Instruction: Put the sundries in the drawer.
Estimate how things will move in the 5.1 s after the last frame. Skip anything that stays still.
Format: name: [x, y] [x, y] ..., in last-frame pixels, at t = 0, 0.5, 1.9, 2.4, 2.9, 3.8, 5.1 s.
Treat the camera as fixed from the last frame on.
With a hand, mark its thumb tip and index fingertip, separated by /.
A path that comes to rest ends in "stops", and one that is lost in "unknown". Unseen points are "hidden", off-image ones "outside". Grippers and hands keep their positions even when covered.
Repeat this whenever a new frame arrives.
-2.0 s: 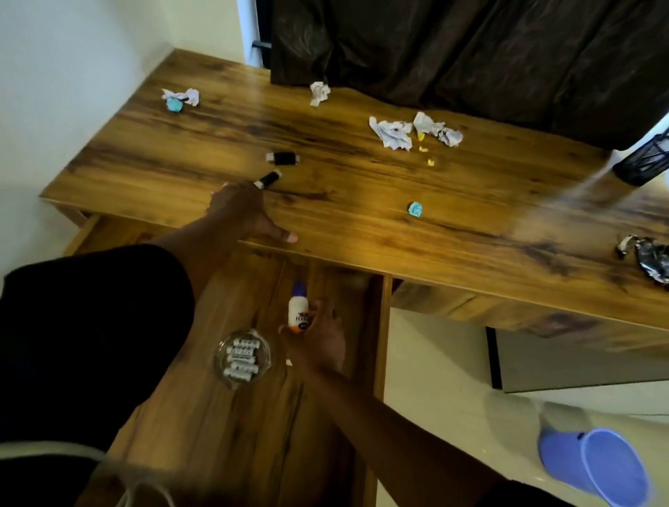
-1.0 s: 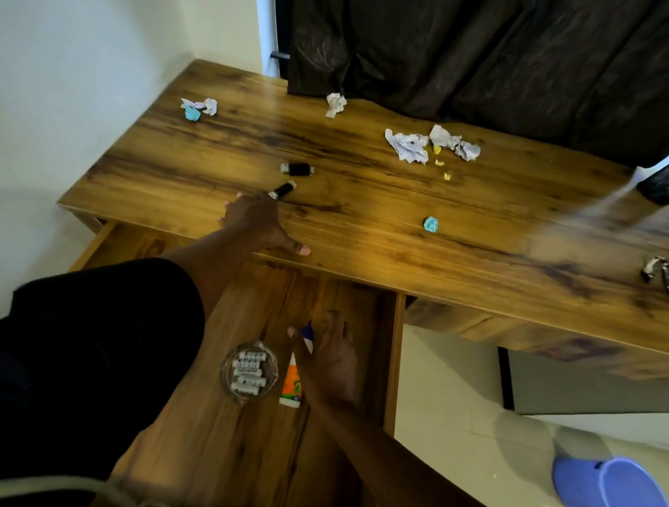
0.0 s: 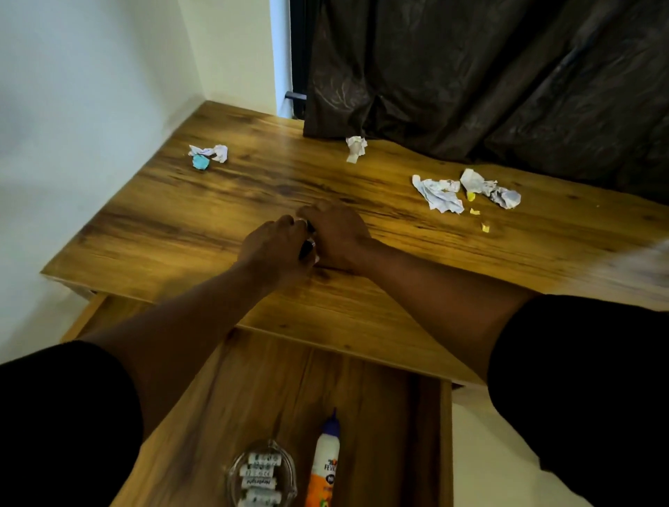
black thread spool: [306, 250] [306, 255] outside outside hidden hidden hidden
black thread spool: [306, 224] [330, 225] outside hidden hidden hidden hidden
wooden drawer: [282, 429] [282, 429] [282, 429] [282, 429] [282, 429] [207, 493] [247, 402]
left hand: [318, 253]/[304, 234] [311, 268]/[311, 244] outside unknown
right hand: [305, 251]/[301, 215] [337, 244]/[321, 209] outside outside outside outside [346, 465]/[376, 338]

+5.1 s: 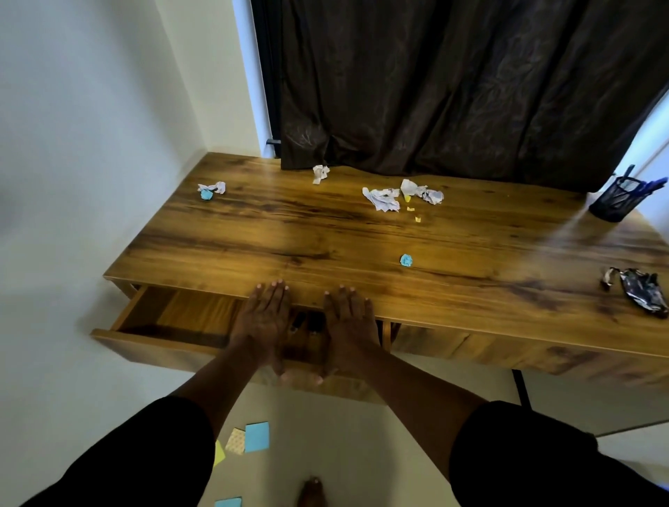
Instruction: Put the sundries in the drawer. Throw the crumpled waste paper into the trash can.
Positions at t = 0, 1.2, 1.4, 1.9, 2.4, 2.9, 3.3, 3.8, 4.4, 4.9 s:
wooden drawer: [246, 340] [253, 306] [249, 301] [259, 299] [259, 299] hidden hidden hidden hidden hidden
blue crumpled paper ball: [406, 260] [406, 260] [406, 260] [406, 260] [403, 260] [401, 259] [398, 237] [385, 239] [378, 225] [379, 225]
small yellow paper scrap: [418, 220] [418, 220] [418, 220] [418, 220] [418, 220] [418, 220] [418, 220] [418, 218] [400, 213] [374, 224]
left hand: [292, 370]/[285, 286] [303, 301]/[303, 296] [303, 295]/[299, 295] [312, 302]/[309, 298] [345, 266]/[332, 262] [378, 234]/[380, 241] [385, 221]/[396, 235] [384, 214]/[398, 227] [375, 196]/[386, 214] [376, 200]/[393, 215]
right hand: [316, 377]/[330, 292] [324, 314]/[333, 287] [322, 310]/[331, 287] [324, 314]/[332, 292] [387, 273]/[384, 253] [415, 266]/[403, 248] [398, 235]/[391, 228] [421, 219]/[413, 210] [404, 210]/[399, 207] [416, 207]/[408, 200]

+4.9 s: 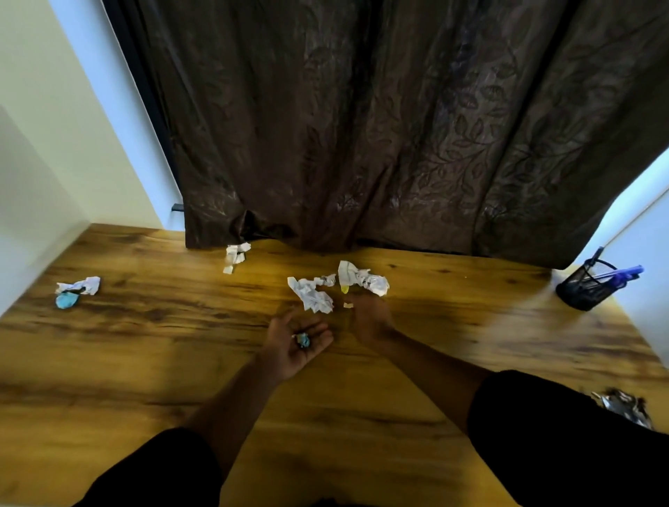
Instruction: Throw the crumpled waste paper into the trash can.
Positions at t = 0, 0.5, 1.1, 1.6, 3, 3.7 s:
blue crumpled paper ball: [303, 340] [298, 338] [293, 337] [287, 338] [251, 344] hidden
yellow crumpled paper piece: [345, 289] [345, 289] hidden hidden [257, 338] hidden
small white crumpled paper: [325, 280] [325, 280] [325, 280] [325, 280] [319, 265] [264, 323]
large white crumpled paper: [310, 296] [310, 296] [310, 296] [310, 296] [310, 296] [296, 288]
left hand: [297, 309]/[322, 324] [291, 305]/[317, 319] [284, 312]/[309, 318] [278, 311]/[302, 320] [246, 318]/[266, 323] [252, 310]/[272, 308]
right hand: [351, 312]/[343, 297] [346, 308]/[339, 305] [331, 295]/[325, 285] [346, 307]/[339, 295] [318, 267]/[324, 273] [289, 290]/[286, 282]

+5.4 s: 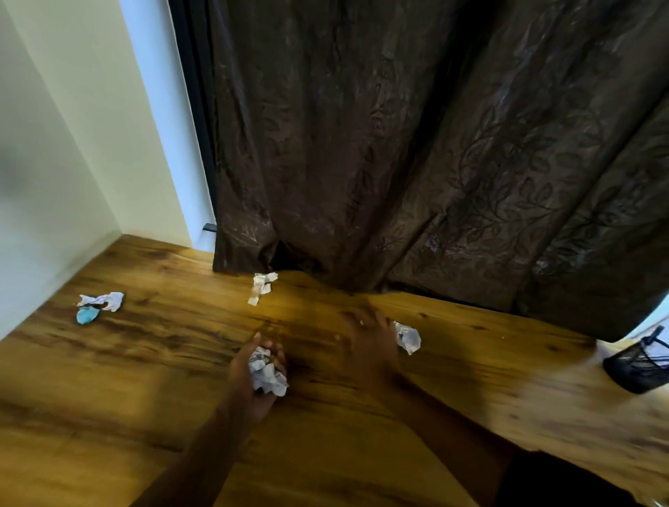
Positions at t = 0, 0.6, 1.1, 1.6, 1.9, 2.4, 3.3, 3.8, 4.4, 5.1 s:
large white crumpled paper: [268, 373] [276, 365] [270, 361] [260, 365] [258, 361] [243, 360] [219, 344] [199, 343] [189, 334] [141, 354]
long white crumpled paper: [406, 337] [353, 320] [267, 338] [243, 353] [248, 354] [271, 331] [203, 333] hidden hidden hidden
cream crumpled paper: [262, 286] [262, 286] [262, 286] [262, 286] [262, 286] [262, 286] [262, 286] [259, 284] [206, 294] [131, 333]
left hand: [268, 334]/[273, 346] [271, 328]/[281, 335] [264, 328]/[280, 331] [232, 319]/[283, 323] [256, 339]/[274, 333] [243, 342]/[258, 339] [227, 322]/[242, 325] [204, 324]/[213, 320] [197, 310]/[204, 312] [139, 329]/[158, 324]
right hand: [338, 337]/[340, 314] [352, 322]/[354, 319] [283, 349]/[271, 323] [256, 375]/[249, 336] [257, 378]/[259, 314] [289, 331]/[274, 307] [227, 348]/[220, 317] [251, 300]/[252, 276] [215, 312]/[205, 294] [138, 352]/[136, 320]

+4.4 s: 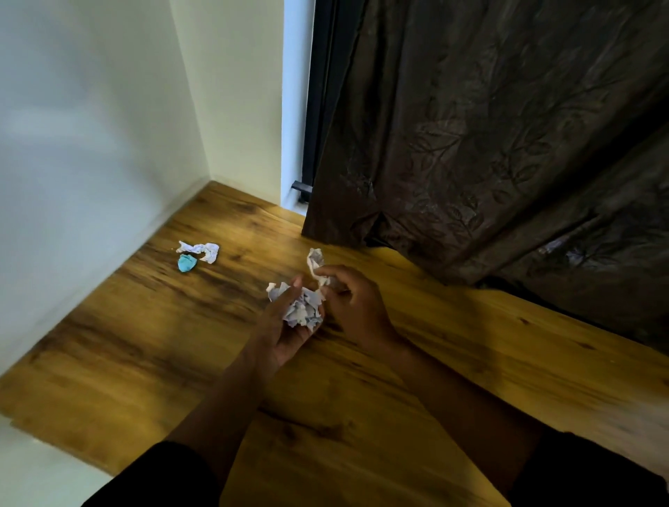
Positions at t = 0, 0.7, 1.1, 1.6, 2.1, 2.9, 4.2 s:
large white crumpled paper: [298, 306] [243, 316] [177, 337] [162, 340] [177, 345] [168, 357] [209, 333]
cream crumpled paper: [318, 267] [235, 293] hidden hidden hidden hidden hidden
twisted white paper scrap: [200, 250] [200, 250] [200, 250] [215, 252] [210, 267] [185, 347] hidden
blue crumpled paper ball: [187, 262] [187, 262] [187, 262] [187, 262] [187, 262] [187, 262] [228, 309]
left hand: [308, 283]/[316, 286] [250, 293]/[258, 287] [173, 309]/[183, 300] [152, 316]/[173, 299] [166, 320]/[186, 307] [175, 330]/[192, 317] [212, 305]/[220, 303]
right hand: [326, 289]/[319, 267] [254, 319]/[251, 284] [220, 274]/[211, 252] [223, 262]/[221, 252] [215, 289]/[216, 262] [193, 334]/[173, 318] [240, 306]/[230, 303]

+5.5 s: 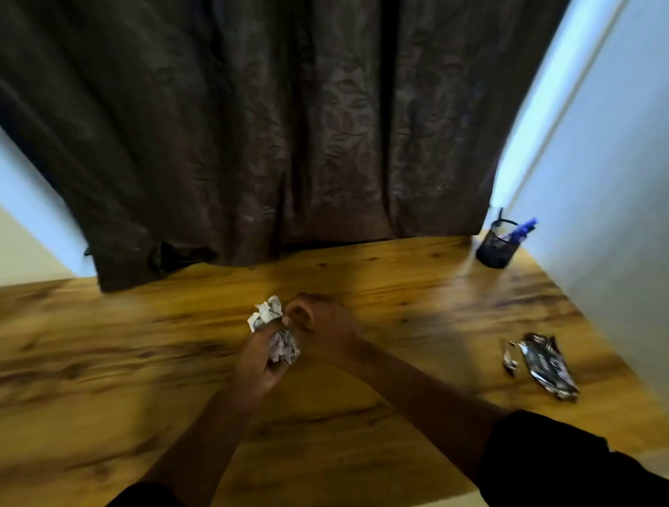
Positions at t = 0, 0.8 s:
large white crumpled paper: [276, 335] [430, 338]
left hand: [290, 320]/[296, 319] [448, 334]/[444, 325]
right hand: [286, 317]/[286, 312] [515, 362]/[522, 324]

